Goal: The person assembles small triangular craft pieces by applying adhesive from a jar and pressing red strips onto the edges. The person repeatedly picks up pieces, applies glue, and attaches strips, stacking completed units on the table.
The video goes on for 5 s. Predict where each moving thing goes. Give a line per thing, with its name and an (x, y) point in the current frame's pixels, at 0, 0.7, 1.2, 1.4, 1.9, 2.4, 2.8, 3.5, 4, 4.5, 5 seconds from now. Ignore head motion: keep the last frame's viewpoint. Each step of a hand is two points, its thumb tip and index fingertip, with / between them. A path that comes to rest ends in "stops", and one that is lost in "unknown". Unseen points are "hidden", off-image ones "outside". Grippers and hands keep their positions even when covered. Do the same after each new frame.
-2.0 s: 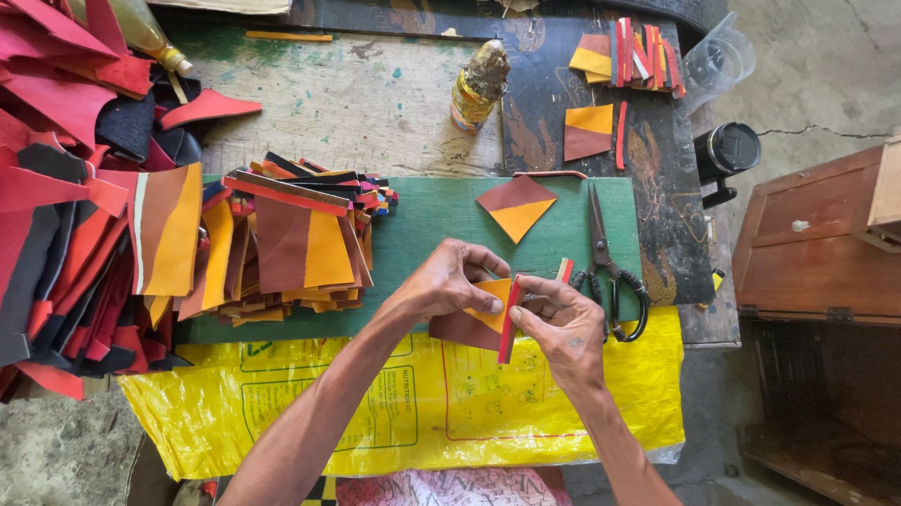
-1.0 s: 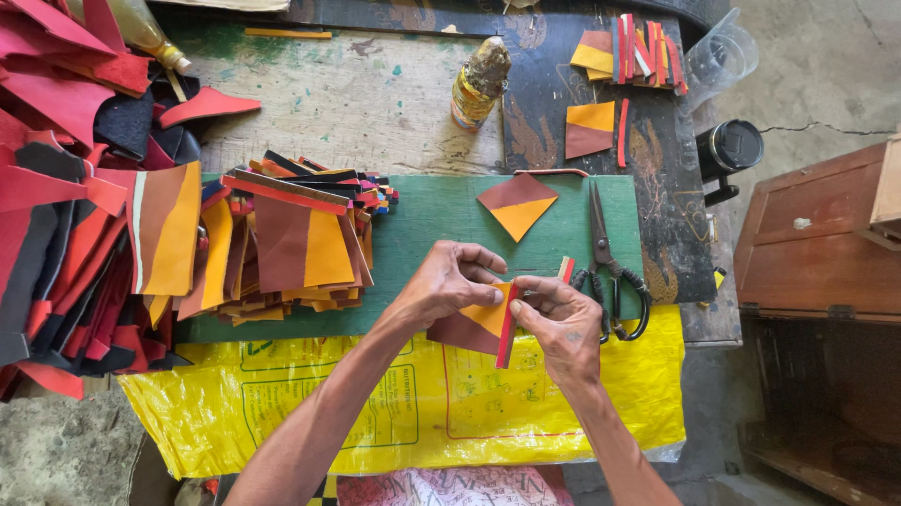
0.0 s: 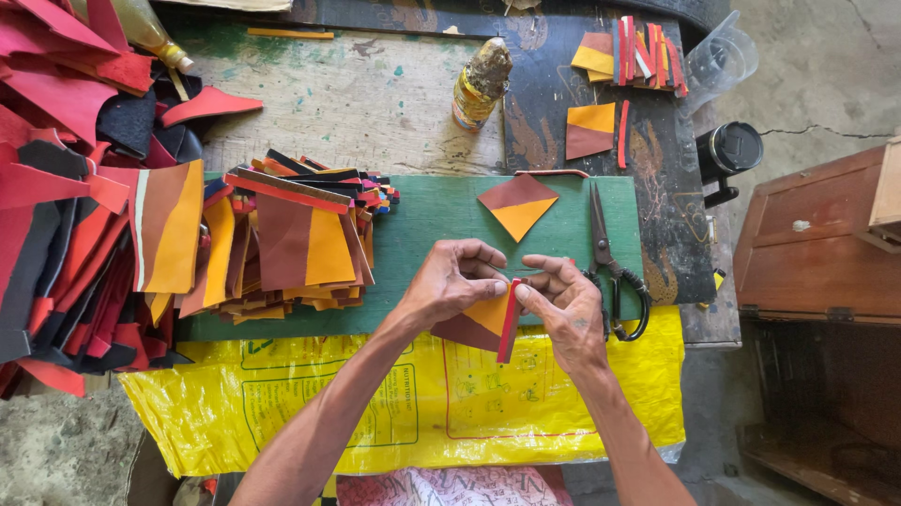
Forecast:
brown and yellow leather piece: (472, 318) (476, 321) (473, 325) (476, 328) (489, 323) (486, 319) (491, 302) (498, 294) (463, 283) stops
red edging strip: (508, 322) (512, 325) (509, 329) (510, 332) (521, 325) (519, 318) (515, 281) (517, 266) (464, 246) stops
left hand: (503, 286)/(502, 263) (503, 287)/(498, 270) (502, 290)/(493, 277) (499, 293)/(490, 284) (499, 301)/(491, 297) (488, 305)/(468, 307) (485, 287)/(466, 303) (480, 306)/(459, 318) (452, 334)/(441, 316) (435, 379)/(442, 348) (483, 79)/(491, 62)
right hand: (522, 290)/(527, 262) (520, 291)/(530, 261) (520, 294)/(529, 264) (521, 296)/(529, 267) (530, 294)/(544, 258) (517, 299)/(539, 259) (510, 302)/(533, 259) (535, 289)/(558, 253) (568, 239)/(582, 225) (580, 243)/(593, 236) (661, 110)/(652, 125)

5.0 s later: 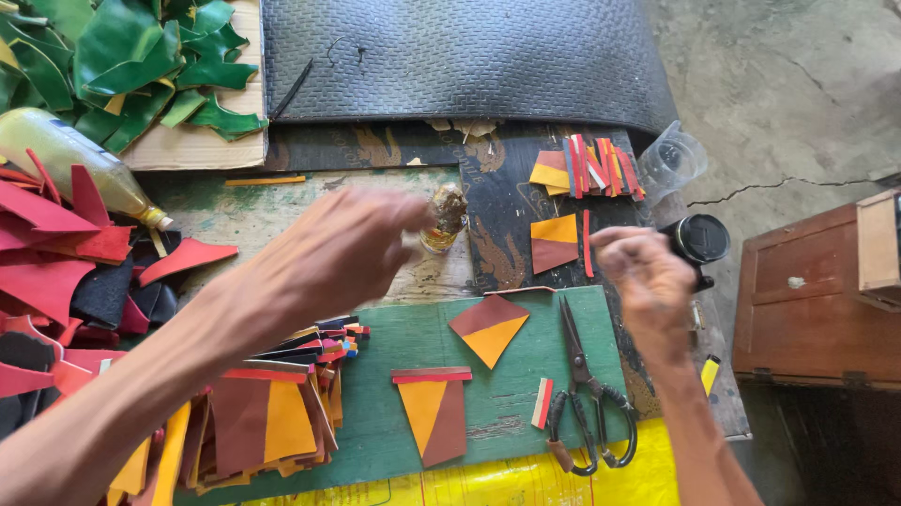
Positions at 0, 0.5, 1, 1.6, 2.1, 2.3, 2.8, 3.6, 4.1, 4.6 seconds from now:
glue-crusted jar lid: (448, 208) (455, 191) (433, 176) (436, 205) (436, 204) (437, 207) (438, 210) (444, 211) (420, 187) (420, 187)
glue jar with yellow label: (439, 236) (439, 236) (438, 222) (435, 226) (439, 230) (439, 233) (438, 232) (422, 215) stops
brown and yellow leather piece: (550, 169) (550, 169) (550, 169) (550, 169) (550, 169) (550, 169) (550, 169) (550, 169) (550, 169) (554, 150)
left hand: (410, 252)/(417, 233) (456, 211)/(455, 179) (428, 187)/(434, 161) (433, 219)/(436, 181) (430, 221)/(435, 187) (433, 222)/(434, 186) (438, 227)/(429, 194) (436, 225)/(453, 190) (561, 176)/(571, 169) (564, 180)/(574, 166)
right hand: (599, 247)/(594, 259) (478, 252)/(502, 208) (427, 235)/(480, 168) (438, 237)/(473, 169) (434, 237)/(450, 202) (438, 235)/(453, 205) (440, 236)/(445, 229) (577, 290)/(586, 281) (626, 173)/(633, 132) (614, 175)/(615, 138)

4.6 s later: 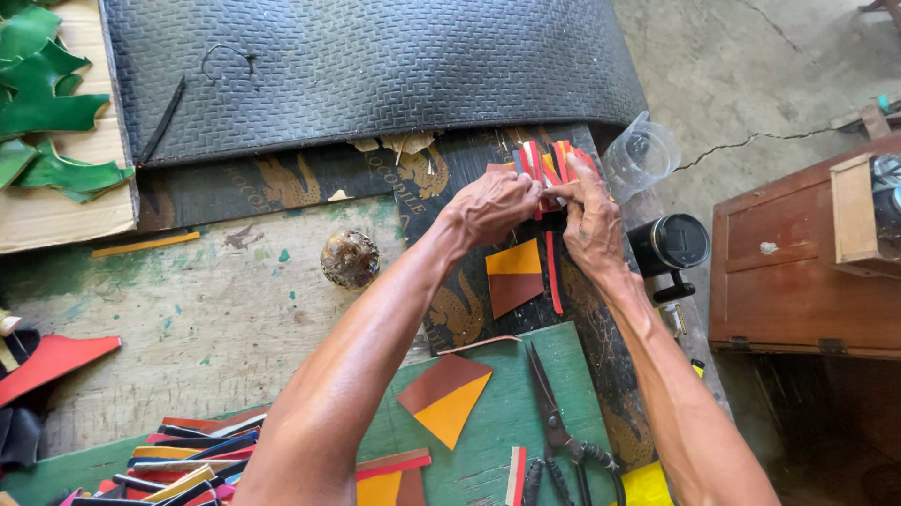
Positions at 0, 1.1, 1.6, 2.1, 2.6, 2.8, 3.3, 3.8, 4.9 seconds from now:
brown and yellow leather piece: (503, 173) (461, 227) (465, 504) outside outside outside outside outside outside
red and black edging strip: hidden (461, 179) (464, 441) outside outside outside outside outside outside
left hand: (518, 205)/(528, 187) (447, 224)/(464, 184) outside outside outside outside outside outside outside
right hand: (575, 199)/(572, 156) (549, 196)/(562, 158) (493, 500)/(498, 454) outside outside outside outside outside outside

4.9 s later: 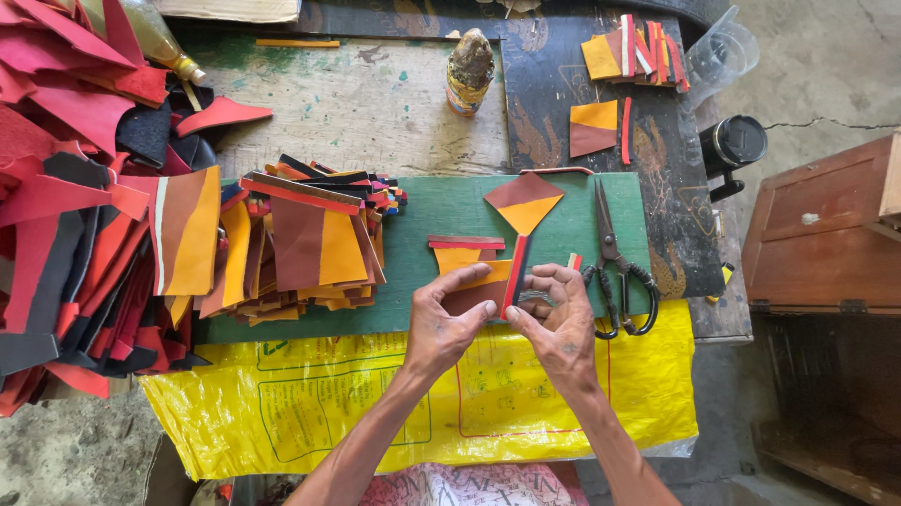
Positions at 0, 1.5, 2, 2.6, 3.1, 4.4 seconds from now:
brown and yellow leather piece: (476, 287) (464, 283) (469, 286) (471, 288) (475, 289) (475, 310)
left hand: (494, 304)/(486, 269) (487, 296)/(472, 261) (489, 300)/(477, 261) (490, 301)/(478, 264) (493, 304)/(488, 271) (494, 312)/(481, 298)
right hand: (509, 313)/(536, 270) (504, 308)/(515, 276) (502, 310)/(510, 270) (502, 312)/(509, 276) (505, 314)/(511, 279) (516, 318)/(517, 290)

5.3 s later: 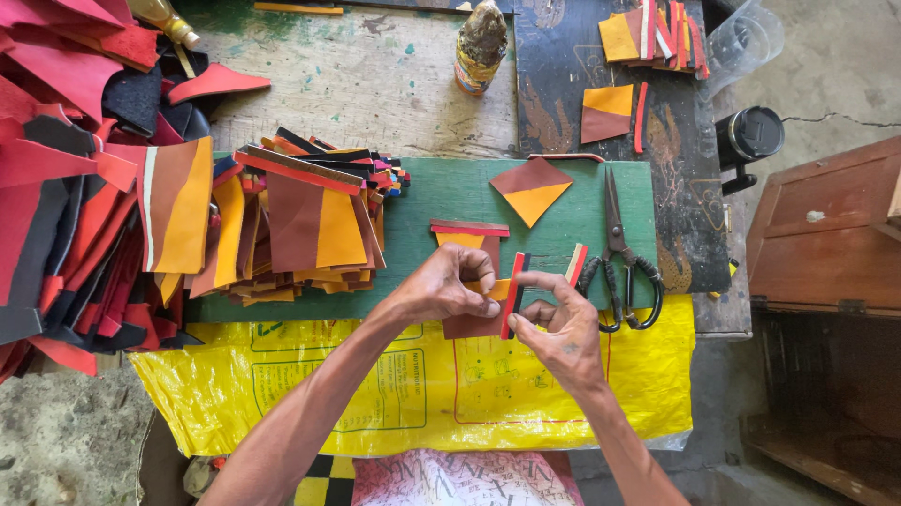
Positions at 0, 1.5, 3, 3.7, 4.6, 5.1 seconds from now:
brown and yellow leather piece: (476, 309) (472, 320) (480, 323) (500, 299) (492, 287) (523, 247)
red and black edging strip: (514, 295) (512, 310) (515, 302) (509, 261) (494, 247) (530, 204)
left hand: (497, 314)/(484, 296) (498, 300)/(489, 285) (494, 301)/(479, 298) (484, 290)/(470, 296) (493, 250)/(466, 230) (435, 316)/(431, 307)
right hand: (510, 320)/(517, 280) (514, 308)/(517, 282) (514, 293)/(506, 307) (553, 268)/(545, 235) (524, 272)/(533, 228) (547, 242)/(563, 198)

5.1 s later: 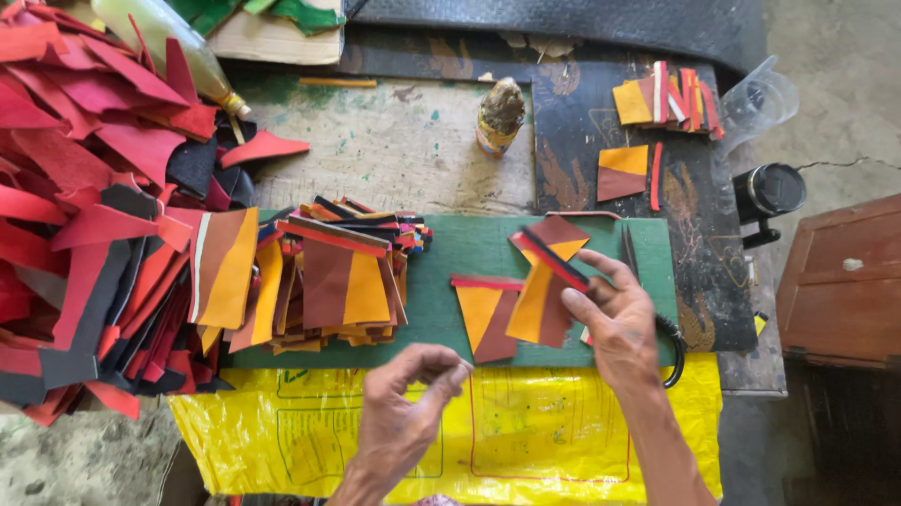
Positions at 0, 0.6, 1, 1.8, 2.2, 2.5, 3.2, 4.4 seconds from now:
brown and yellow leather piece: (545, 298) (489, 324) (461, 301) (461, 301) (461, 301) (461, 301) (461, 301) hidden
red and black edging strip: (550, 260) (475, 290) (455, 269) stops
brown and yellow leather piece: (635, 101) (635, 101) (635, 101) (635, 101) (655, 103) (649, 99) (602, 180) (532, 285)
red and white edging strip: (660, 91) (660, 91) (660, 91) (660, 91) (650, 110) (641, 127) (620, 167) (595, 285)
left hand: (459, 371)/(455, 361) (478, 353)/(477, 343) (541, 305)/(540, 293) (667, 111)/(689, 84) (687, 78)/(691, 63) (660, 71)/(654, 49) (617, 153)/(608, 137) (551, 268)/(533, 251)
right hand: (568, 298)/(583, 255) (505, 354)/(522, 295) (524, 345)/(527, 294) (703, 108)/(712, 72) (695, 112)/(707, 78) (702, 114)/(716, 69) (658, 121)/(690, 67) (635, 275)/(635, 265)

